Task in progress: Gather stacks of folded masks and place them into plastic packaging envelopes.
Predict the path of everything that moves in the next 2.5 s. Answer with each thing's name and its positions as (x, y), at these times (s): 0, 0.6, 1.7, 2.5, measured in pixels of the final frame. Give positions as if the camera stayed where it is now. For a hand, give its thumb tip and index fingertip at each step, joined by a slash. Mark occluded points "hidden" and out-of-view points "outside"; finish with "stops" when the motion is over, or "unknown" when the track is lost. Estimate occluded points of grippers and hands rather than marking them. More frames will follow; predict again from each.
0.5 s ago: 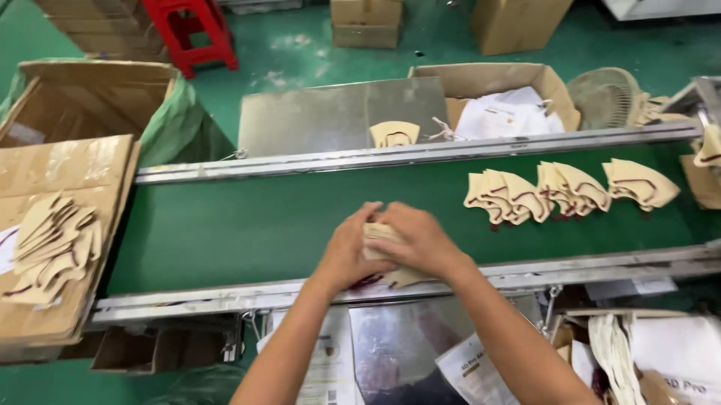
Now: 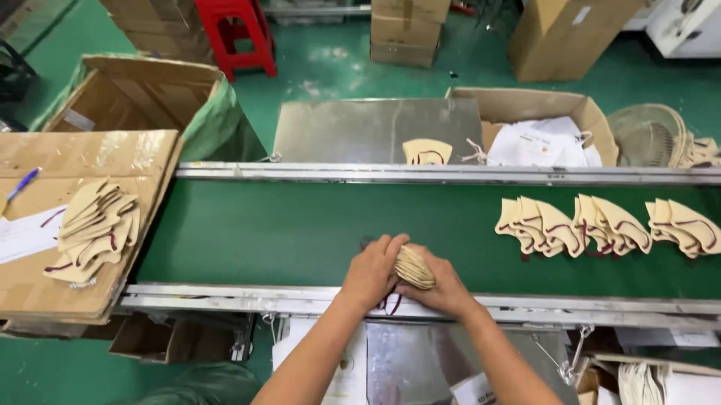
stack of beige folded masks with maroon ear loops: (412, 269) (442, 282) (437, 326) (432, 317)
white printed plastic packaging envelope: (342, 369) (343, 368) (416, 368) outside
left hand: (398, 269)/(404, 224) (333, 340)/(330, 329) (370, 362)/(383, 344) (429, 365)/(419, 362)
right hand: (400, 279)/(405, 240) (452, 278)/(449, 255) (442, 322)/(439, 291) (441, 348)/(421, 315)

